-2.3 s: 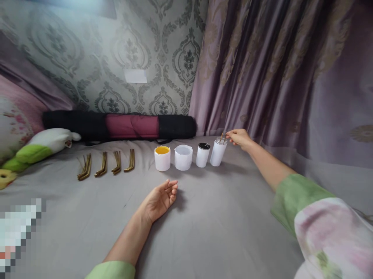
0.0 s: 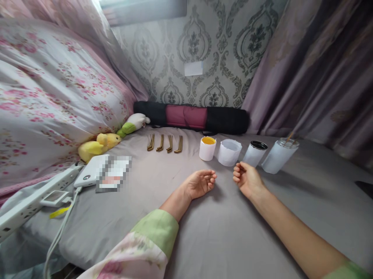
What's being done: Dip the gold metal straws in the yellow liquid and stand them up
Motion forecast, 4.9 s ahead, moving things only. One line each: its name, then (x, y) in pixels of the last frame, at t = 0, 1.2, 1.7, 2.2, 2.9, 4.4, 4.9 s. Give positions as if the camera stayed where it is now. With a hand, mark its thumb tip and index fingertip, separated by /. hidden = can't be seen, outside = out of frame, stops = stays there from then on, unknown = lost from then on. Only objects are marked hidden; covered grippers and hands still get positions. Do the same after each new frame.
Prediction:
left hand: (212, 173)/(214, 173) (197, 161)/(196, 159) (185, 154)/(184, 153) (180, 152)/(180, 151) stops
right hand: (239, 163)/(239, 166) (232, 167)/(228, 173) stops

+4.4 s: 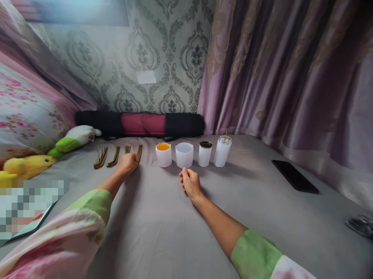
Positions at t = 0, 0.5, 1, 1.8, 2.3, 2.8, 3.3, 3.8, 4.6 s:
gold metal straw: hidden hidden hidden (140, 153) (142, 154) (143, 157) (146, 159) (150, 161) (147, 153)
left hand: (136, 162)/(136, 162) (135, 162)/(137, 162) (137, 161)/(137, 161) (143, 158)/(142, 159) (145, 159)/(144, 158) (149, 162)/(148, 160) (153, 164)/(154, 163) (158, 166)/(160, 165) (158, 169)/(161, 164)

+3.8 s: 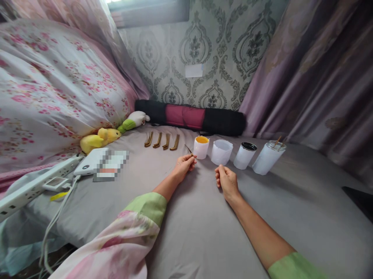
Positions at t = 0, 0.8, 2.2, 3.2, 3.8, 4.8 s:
gold metal straw: (190, 150) (190, 143) (217, 145) (230, 159) (228, 161) (226, 166)
left hand: (197, 157)/(197, 157) (198, 159)/(200, 156) (202, 167)/(207, 163) (205, 173)/(212, 169) (204, 173)/(210, 170) (204, 172)/(209, 171)
right hand: (220, 165)/(216, 172) (219, 165)/(216, 172) (219, 165)/(216, 166) (221, 170)/(219, 164) stops

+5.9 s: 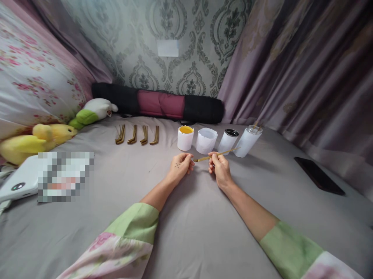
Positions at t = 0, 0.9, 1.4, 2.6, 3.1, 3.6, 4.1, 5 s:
gold metal straw: (214, 156) (216, 156) (214, 156) (216, 157) (217, 157) (216, 157) (217, 157) (241, 154)
left hand: (192, 156)/(195, 157) (197, 160)/(200, 161) (198, 162)/(201, 163) (200, 164)/(201, 165) (199, 164)/(201, 165) (198, 164)/(201, 164) (197, 162)/(200, 163) (195, 161)/(198, 161)
right hand: (213, 153)/(210, 155) (213, 153)/(211, 155) (210, 155)/(210, 155) (234, 148)/(230, 150) (239, 145)/(235, 148) (240, 145)/(235, 147) (240, 146)/(236, 148) (269, 141)/(264, 145)

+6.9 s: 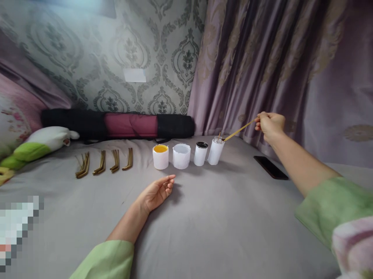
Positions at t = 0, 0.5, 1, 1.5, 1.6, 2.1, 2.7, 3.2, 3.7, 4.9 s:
gold metal straw: (240, 129) (235, 129) (231, 129) (225, 130) (225, 130) (223, 133) (222, 135) stops

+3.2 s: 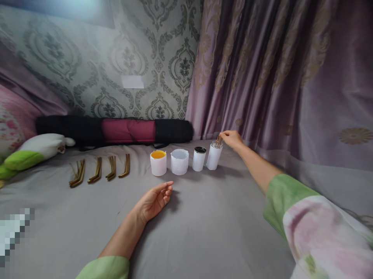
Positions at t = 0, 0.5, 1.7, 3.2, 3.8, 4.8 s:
left hand: (169, 185)/(172, 182) (169, 185)/(172, 182) (168, 185)/(171, 182) (168, 185)/(169, 183) (161, 180)/(162, 178) (158, 177)/(157, 177)
right hand: (221, 134)/(219, 135) (219, 137)/(218, 138) (239, 142)/(235, 143) (193, 172)/(191, 173) (190, 172)/(187, 179) (189, 173)/(187, 179)

